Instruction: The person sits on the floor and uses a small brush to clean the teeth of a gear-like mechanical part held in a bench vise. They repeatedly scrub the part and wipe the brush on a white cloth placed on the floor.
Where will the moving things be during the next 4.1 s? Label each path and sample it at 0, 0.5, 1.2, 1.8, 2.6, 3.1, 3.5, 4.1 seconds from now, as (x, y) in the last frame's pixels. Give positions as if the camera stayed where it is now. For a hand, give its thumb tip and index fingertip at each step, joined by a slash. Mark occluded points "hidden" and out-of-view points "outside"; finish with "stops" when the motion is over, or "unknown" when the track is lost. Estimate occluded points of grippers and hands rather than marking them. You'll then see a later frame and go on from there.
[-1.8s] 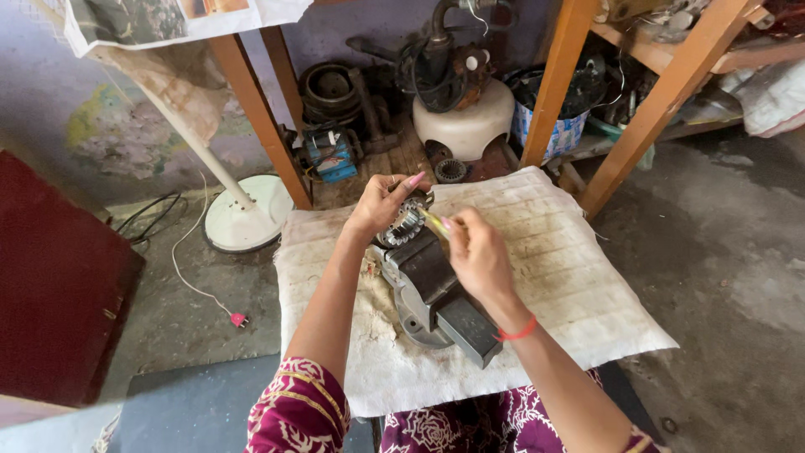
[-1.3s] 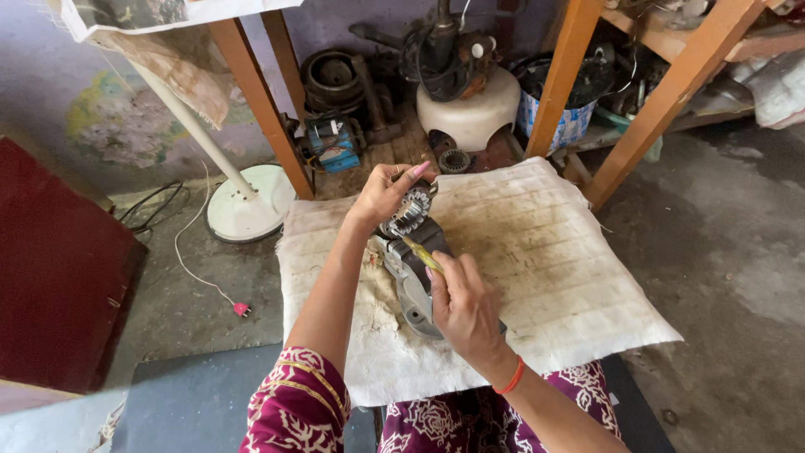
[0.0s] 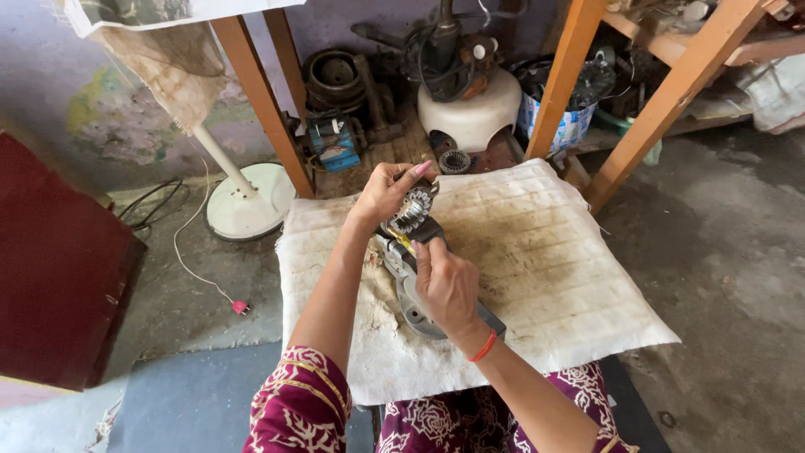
small yellow-handled brush tool: (405, 243) (413, 245) (475, 226) (455, 218) (456, 220) (455, 219) (448, 213) (446, 255)
right hand: (414, 247)/(425, 257) (408, 247)/(429, 264) (474, 227)/(479, 223) (463, 229)/(463, 217) (448, 219)/(464, 224) (449, 217)/(462, 223) (455, 214)/(470, 229) (444, 256)/(453, 257)

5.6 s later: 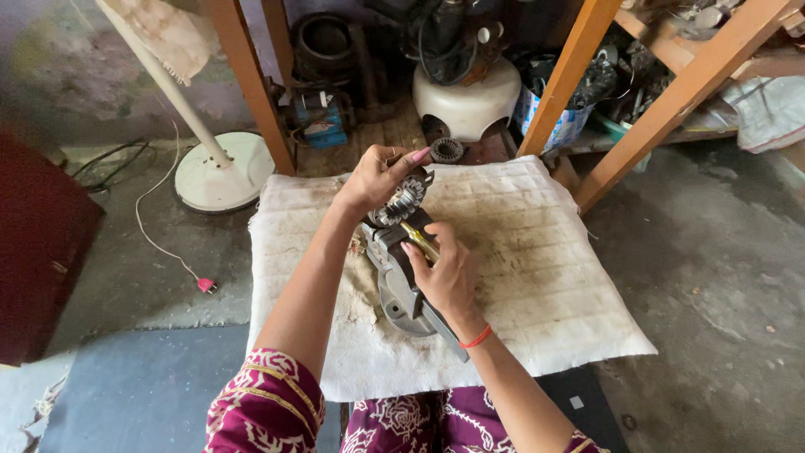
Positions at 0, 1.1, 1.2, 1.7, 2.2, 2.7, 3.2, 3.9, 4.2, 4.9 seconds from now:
small yellow-handled brush tool: (420, 240) (420, 241) (416, 238) (414, 233) (412, 233) (415, 240) (417, 242) (421, 239) (414, 237) (483, 226)
left hand: (421, 154)/(426, 156) (420, 154)/(426, 153) (420, 153)/(426, 154) (419, 155)/(427, 154) (419, 156)/(426, 153) (419, 156)/(426, 157) (419, 155)/(425, 154) (417, 153)/(424, 154) (417, 156)/(423, 154) (419, 172)/(406, 151)
right hand: (410, 241)/(424, 236) (413, 234)/(429, 249) (411, 236)/(427, 243) (419, 224)/(430, 244) (416, 235)/(425, 247) (416, 250)/(428, 249) (412, 246)/(430, 253) (420, 241)/(434, 237) (423, 241)/(435, 261) (488, 235)/(494, 248)

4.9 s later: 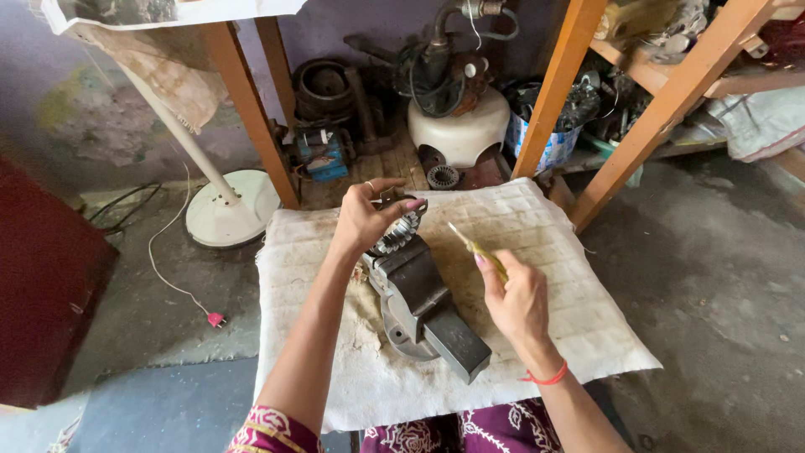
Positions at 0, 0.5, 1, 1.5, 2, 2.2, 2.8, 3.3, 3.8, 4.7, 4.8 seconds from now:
small yellow-handled brush tool: (479, 252) (427, 220) (419, 225) (429, 214) (459, 212) (438, 207) (424, 220) (445, 212) (427, 260) (383, 273) (383, 272)
left hand: (415, 204)/(403, 185) (404, 216)/(400, 202) (410, 229)/(409, 196) (415, 228)/(410, 198) (421, 241)/(416, 199) (422, 226)/(425, 195) (422, 232)/(423, 194) (424, 230)/(423, 196) (405, 185)/(420, 195) stops
right hand: (484, 260)/(491, 272) (431, 230)/(434, 219) (426, 233)/(426, 223) (427, 215)/(430, 211) (454, 218)/(458, 211) (443, 209)/(445, 201) (429, 235)/(430, 227) (449, 217)/(449, 209) (430, 266)/(432, 261) (385, 291)/(388, 280) (385, 295)/(388, 284)

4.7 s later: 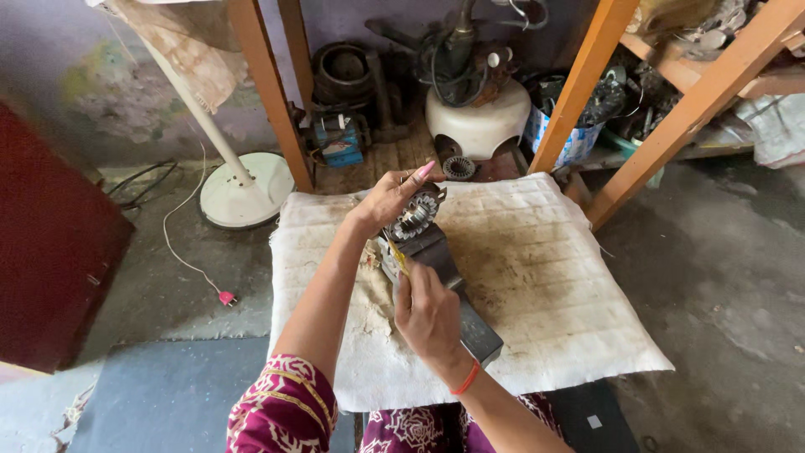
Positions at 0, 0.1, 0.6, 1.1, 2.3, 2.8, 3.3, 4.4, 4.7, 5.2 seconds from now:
right hand: (401, 276)/(405, 265) (400, 280)/(404, 270) (413, 277)/(411, 265) (413, 277)/(412, 268) (415, 276)/(412, 262) (412, 274)/(410, 261) (412, 278)/(410, 270) (403, 277)/(408, 276) (404, 277)/(409, 277) (423, 266)/(417, 255)

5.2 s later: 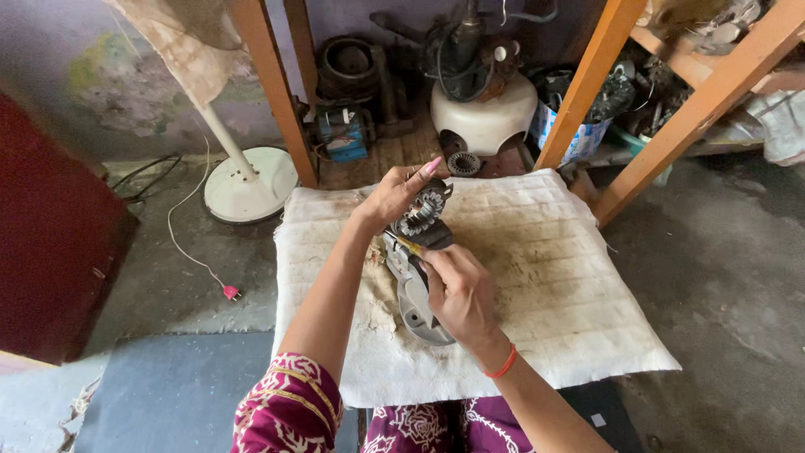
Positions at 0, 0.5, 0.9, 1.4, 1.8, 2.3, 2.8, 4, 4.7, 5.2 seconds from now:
small yellow-handled brush tool: (413, 247) (411, 244) (412, 243) (410, 251) (469, 247) (490, 270) (495, 276) (481, 266) (428, 256) (422, 264)
right hand: (428, 264)/(423, 253) (427, 261)/(423, 250) (423, 257)/(421, 246) (417, 262)/(417, 254) (479, 258)/(476, 252) (501, 289)/(494, 272) (496, 277)/(504, 292) (487, 278)/(488, 272) (433, 267)/(437, 259) (417, 266)/(422, 257)

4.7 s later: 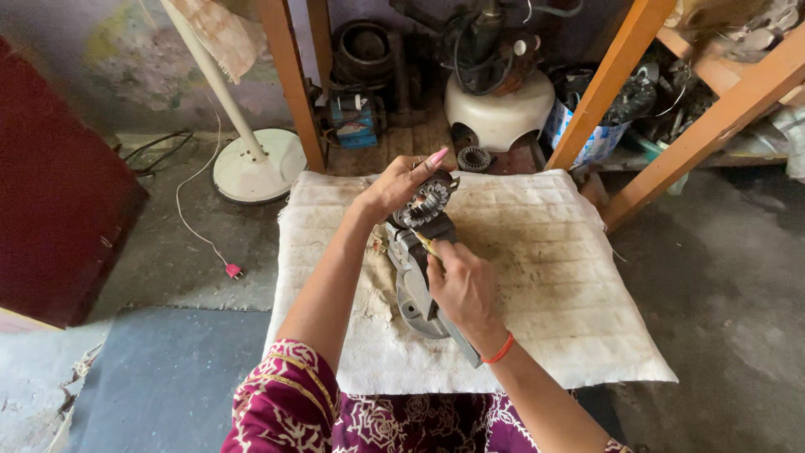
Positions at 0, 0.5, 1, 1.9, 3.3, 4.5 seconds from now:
small yellow-handled brush tool: (428, 245) (420, 254) (423, 251) (410, 241) (415, 246) (494, 266)
right hand: (432, 257)/(437, 250) (415, 255)/(421, 246) (423, 259)/(431, 254) (413, 248)/(417, 241) (415, 253)/(419, 245) (500, 287)/(491, 261)

